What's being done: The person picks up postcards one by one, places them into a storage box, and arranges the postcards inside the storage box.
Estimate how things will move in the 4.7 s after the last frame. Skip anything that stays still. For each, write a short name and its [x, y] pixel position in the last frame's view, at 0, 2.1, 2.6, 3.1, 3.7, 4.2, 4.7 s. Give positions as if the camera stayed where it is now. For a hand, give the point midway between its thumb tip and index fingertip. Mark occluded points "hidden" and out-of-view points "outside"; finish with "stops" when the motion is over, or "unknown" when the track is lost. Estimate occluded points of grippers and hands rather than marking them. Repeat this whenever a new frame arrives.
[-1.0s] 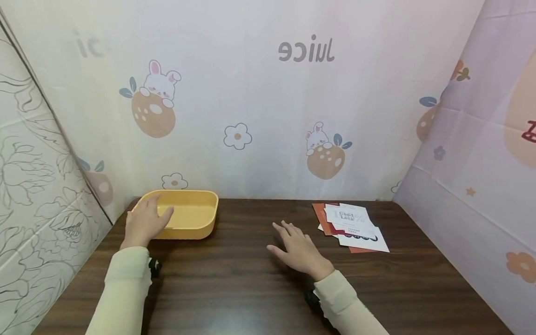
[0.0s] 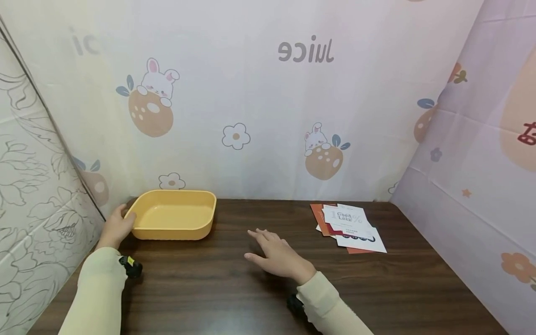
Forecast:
yellow plastic storage box: [171, 214] [197, 221] [212, 224] [228, 228] [240, 231] [254, 237] [262, 240]
left hand: [132, 208] [164, 215] [179, 218] [197, 221] [208, 224] [222, 229] [230, 232]
right hand: [254, 245] [276, 236] [289, 231] [308, 224] [319, 221] [329, 221] [336, 222]

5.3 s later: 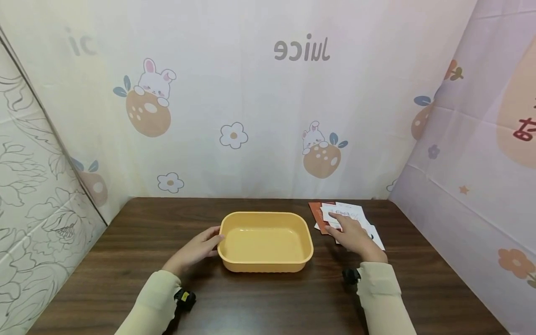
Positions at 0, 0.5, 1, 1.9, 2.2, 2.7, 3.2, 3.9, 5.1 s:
right hand: [336, 221] [340, 221] [344, 222] [351, 213] [353, 214] [353, 215] [353, 216] [352, 212] [356, 199]

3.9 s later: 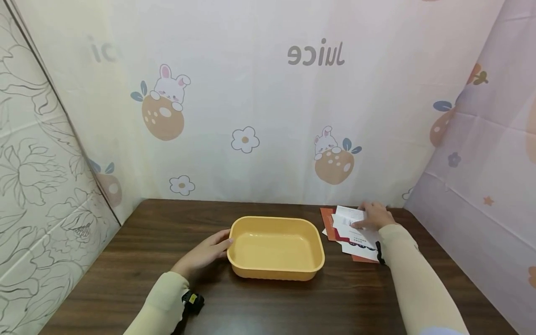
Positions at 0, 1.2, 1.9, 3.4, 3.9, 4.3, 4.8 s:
white Good Luck postcard: [355, 223] [354, 219] [344, 212] [307, 218] [298, 224] [287, 235] [282, 244]
right hand: [365, 220] [370, 207] [357, 199] [316, 202] [306, 207] [294, 220] [290, 229]

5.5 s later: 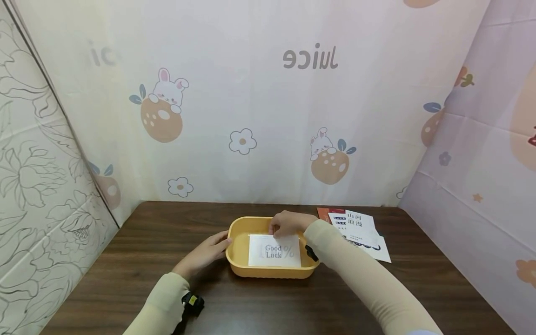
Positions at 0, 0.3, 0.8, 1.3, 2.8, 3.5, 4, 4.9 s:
right hand: [281, 239] [282, 242] [280, 247] [282, 239] [353, 216] [375, 224] [374, 228] [379, 225]

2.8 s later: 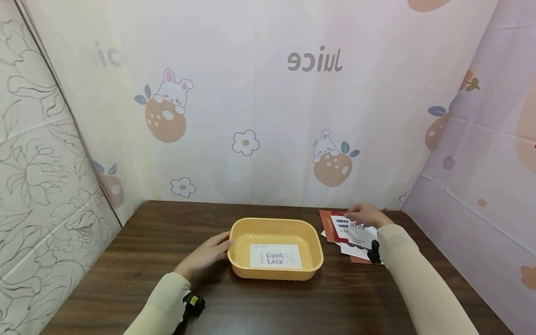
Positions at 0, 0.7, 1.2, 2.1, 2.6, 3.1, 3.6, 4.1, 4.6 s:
white postcard with four large Chinese characters: [363, 232] [363, 232] [362, 231] [364, 227] [362, 223] [357, 220] [352, 214] [341, 210] [324, 209]
right hand: [356, 218] [378, 227] [376, 231] [382, 228] [385, 218] [382, 208] [372, 200] [358, 193] [337, 192]

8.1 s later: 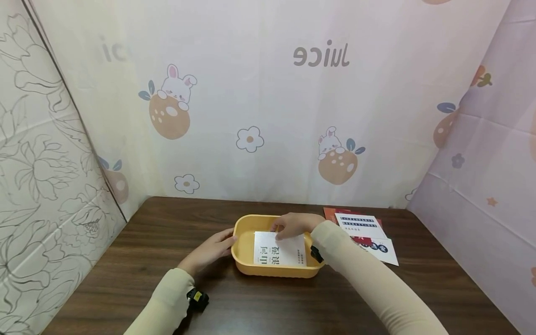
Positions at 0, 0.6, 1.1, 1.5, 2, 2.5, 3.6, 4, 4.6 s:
right hand: [281, 239] [281, 243] [281, 244] [283, 242] [298, 227] [325, 219] [365, 223] [372, 222] [374, 225]

